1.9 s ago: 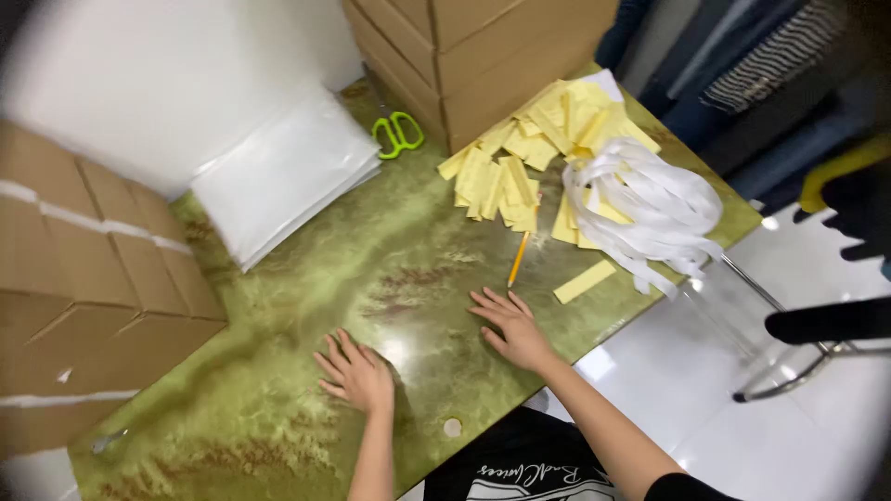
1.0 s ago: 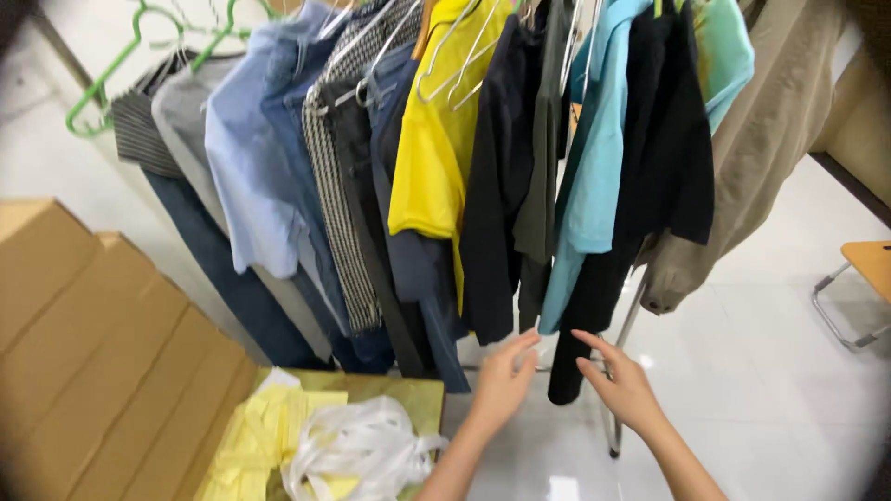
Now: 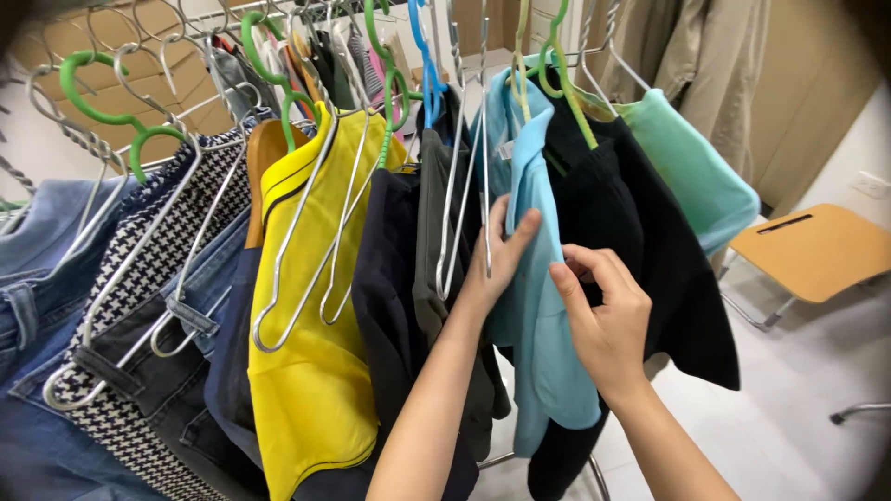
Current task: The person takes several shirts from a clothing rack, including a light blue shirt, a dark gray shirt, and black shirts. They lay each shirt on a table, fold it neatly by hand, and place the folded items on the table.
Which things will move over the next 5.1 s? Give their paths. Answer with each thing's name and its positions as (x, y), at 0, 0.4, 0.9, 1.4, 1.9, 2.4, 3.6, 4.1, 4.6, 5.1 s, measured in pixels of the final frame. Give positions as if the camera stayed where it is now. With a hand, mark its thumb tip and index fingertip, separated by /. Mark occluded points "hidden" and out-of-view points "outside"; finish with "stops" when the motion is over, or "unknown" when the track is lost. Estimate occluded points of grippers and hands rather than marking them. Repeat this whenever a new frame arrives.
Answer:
light blue polo shirt: (543, 278) (523, 253) (512, 304) (505, 329) (538, 364) (571, 404) outside outside outside outside
pale yellow-green plastic hanger: (521, 77) (521, 77) (481, 161) (537, 129) (543, 178) (543, 178) hidden hidden hidden hidden
left hand: (537, 211)/(526, 193) (546, 253)/(522, 220) (503, 269)/(510, 252) (508, 261)/(495, 250) (518, 260)/(511, 286) (567, 368)/(538, 397) outside outside outside outside
right hand: (555, 263)/(557, 249) (536, 259)/(539, 250) (487, 208)/(483, 204) (561, 182)/(499, 220) (575, 259)/(569, 240) (558, 350)/(559, 327) (554, 493)/(542, 498) (545, 432)/(531, 433) (566, 432)/(561, 439) (602, 469)/(623, 479)

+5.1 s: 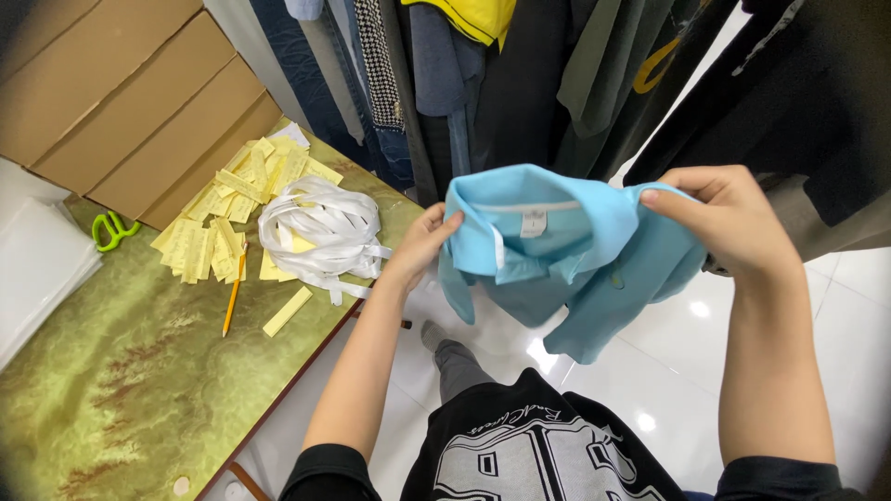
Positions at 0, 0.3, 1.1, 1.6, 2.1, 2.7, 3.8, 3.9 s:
light blue polo shirt: (578, 257) (579, 266) (564, 219) (569, 264) (576, 278) (592, 265) (573, 309) (552, 316)
left hand: (461, 216)/(463, 217) (483, 258)/(488, 233) (552, 218)/(552, 199) (554, 226)/(561, 197) (594, 226)/(612, 194) (531, 234)/(538, 185) (498, 316)/(503, 289) (476, 323)/(477, 310)
right hand: (643, 193)/(650, 217) (664, 170)/(681, 202) (552, 233)/(556, 228) (590, 235)/(587, 208) (614, 239)/(631, 217) (628, 229)/(638, 207) (594, 288)/(610, 271) (586, 297)/(594, 281)

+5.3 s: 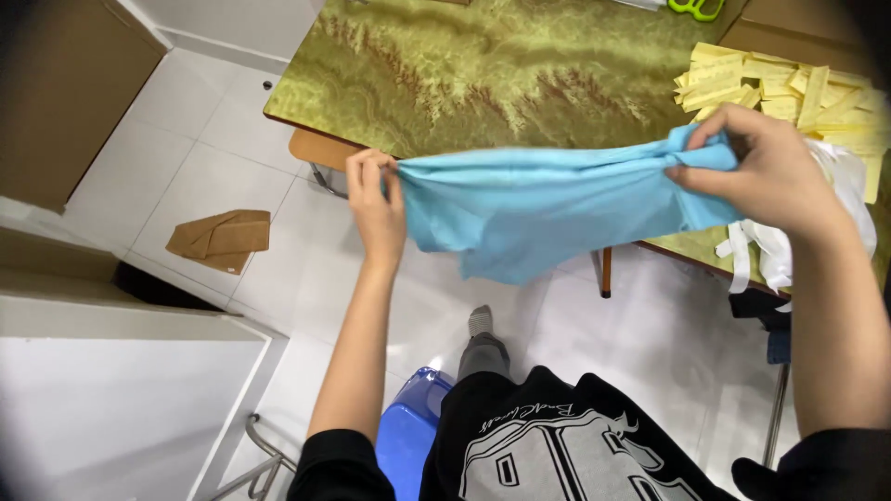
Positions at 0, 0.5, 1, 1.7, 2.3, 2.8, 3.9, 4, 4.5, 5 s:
light blue polo shirt: (543, 209) (502, 143) (528, 13) (534, 75) (530, 65) (518, 52) (536, 81) (530, 88) (525, 91) (521, 102)
left hand: (386, 173)/(393, 169) (327, 119)/(342, 113) outside (459, 13)/(467, 7) (463, 19)/(463, 2) outside (527, 26)/(534, 14) (523, 21)/(532, 17) (529, 28)/(530, 18) (520, 41)/(528, 22)
right hand: (671, 174)/(693, 156) (608, 77)/(634, 51) outside outside (472, 68)/(472, 47) (526, 26)/(532, 10) outside/(628, 6) (649, 10)/(627, 25) (578, 63)/(592, 36) (593, 78)/(605, 59)

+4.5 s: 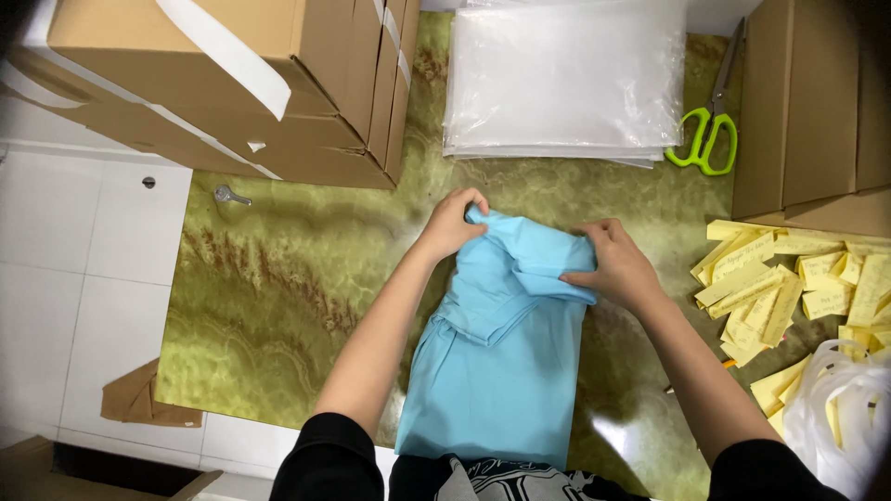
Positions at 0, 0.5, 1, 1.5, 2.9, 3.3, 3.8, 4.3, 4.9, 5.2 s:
light blue polo shirt: (504, 334) (503, 352) (494, 380) (494, 379) (498, 424) (499, 411) (499, 415) (499, 407) (495, 425) (497, 418)
left hand: (487, 229)/(484, 214) (480, 259)/(487, 241) (461, 307)/(461, 302) (456, 296)/(464, 281) (456, 380)/(452, 374) (454, 359)/(462, 311) (461, 359)/(468, 330) (456, 357)/(475, 310) (489, 380)/(469, 332) (490, 377)/(471, 334)
right hand: (566, 281)/(574, 230) (586, 283)/(598, 263) (570, 332)/(572, 329) (559, 325)/(558, 286) (538, 376)/(538, 352) (531, 373)/(530, 315) (548, 365)/(542, 326) (518, 353)/(531, 308) (509, 402)/(510, 364) (504, 392)/(521, 329)

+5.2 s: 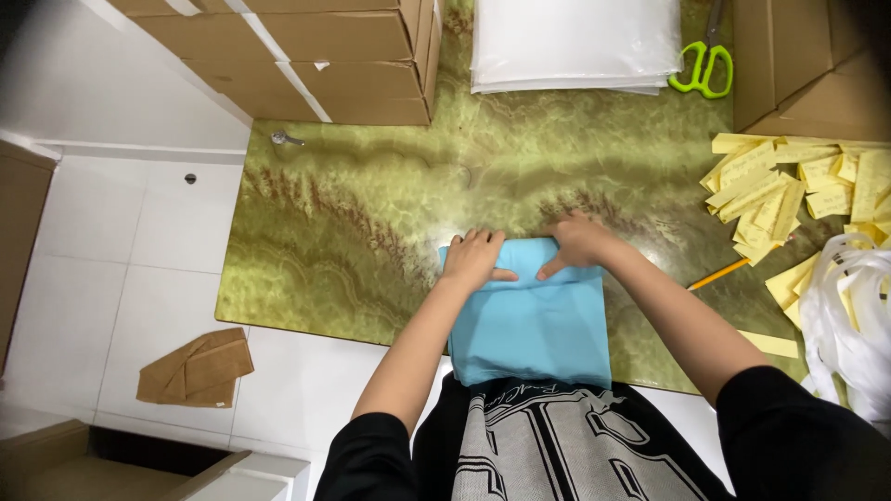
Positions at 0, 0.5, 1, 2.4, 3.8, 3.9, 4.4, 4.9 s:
light blue polo shirt: (526, 306) (517, 277) (519, 287) (317, 235) (234, 227) (238, 230) hidden hidden
left hand: (518, 277)/(499, 245) (514, 243)/(490, 223) (508, 295)/(502, 246) (314, 275)/(321, 246) (291, 258)/(268, 215) (328, 256)/(309, 214) (606, 273)/(616, 247) outside
right hand: (532, 282)/(545, 237) (532, 254)/(528, 229) (538, 284)/(536, 236) (450, 292)/(437, 265) (422, 263)/(423, 227) (433, 273)/(433, 238) (666, 316)/(668, 293) outside

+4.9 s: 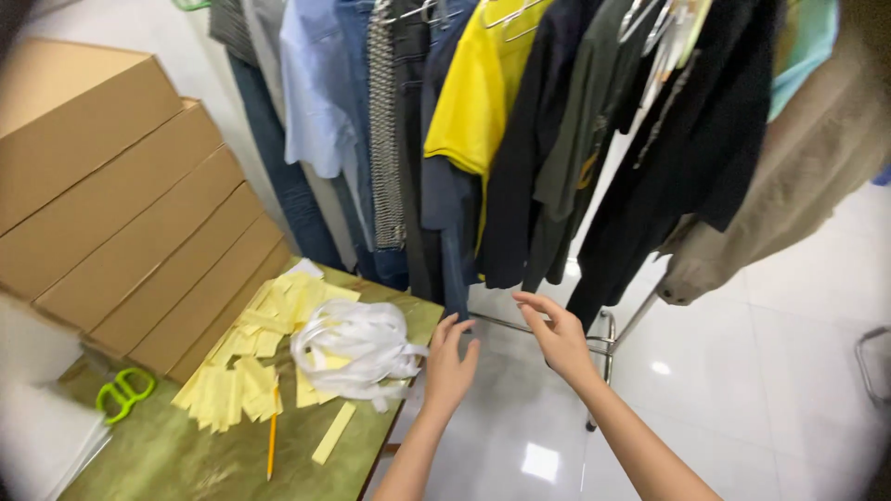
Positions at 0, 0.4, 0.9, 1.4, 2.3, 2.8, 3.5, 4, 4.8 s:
dark gray shirt: (576, 132) (576, 132) (595, 132) (611, 150) (576, 169) (585, 173) (579, 233) (576, 224) (543, 329)
left hand: (475, 342)/(472, 322) (572, 150)/(572, 119) outside (651, 10)/(636, 16) (590, 64)/(601, 57) (592, 85)/(605, 75) (603, 96)/(608, 99) (594, 116)/(569, 134) (539, 241)/(535, 220)
right hand: (524, 309)/(514, 295) (613, 209)/(606, 192) (615, 87)/(622, 70) (616, 59)/(624, 58) (612, 8)/outside outside (633, 47)/(645, 21) (600, 147)/(613, 141) (567, 252)/(567, 231)

